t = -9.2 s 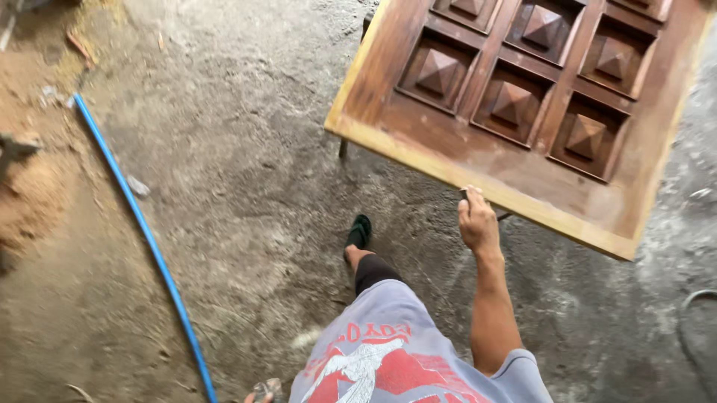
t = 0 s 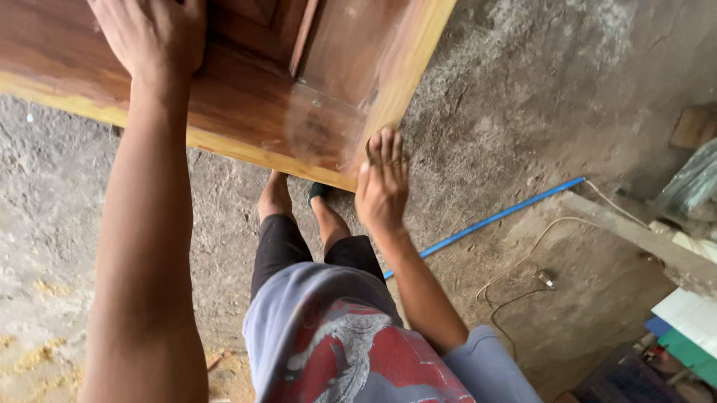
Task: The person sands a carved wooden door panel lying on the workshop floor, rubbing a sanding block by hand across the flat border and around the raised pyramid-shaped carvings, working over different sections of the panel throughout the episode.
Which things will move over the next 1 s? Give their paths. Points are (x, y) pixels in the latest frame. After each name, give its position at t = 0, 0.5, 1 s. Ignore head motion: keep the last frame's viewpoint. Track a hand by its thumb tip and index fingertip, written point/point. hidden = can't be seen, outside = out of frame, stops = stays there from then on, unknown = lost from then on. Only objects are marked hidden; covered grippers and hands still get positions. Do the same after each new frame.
small sanding block: (381, 147) (430, 61) (407, 54)
right hand: (376, 133)/(390, 103) (408, 95)/(420, 65) (390, 83)/(396, 52)

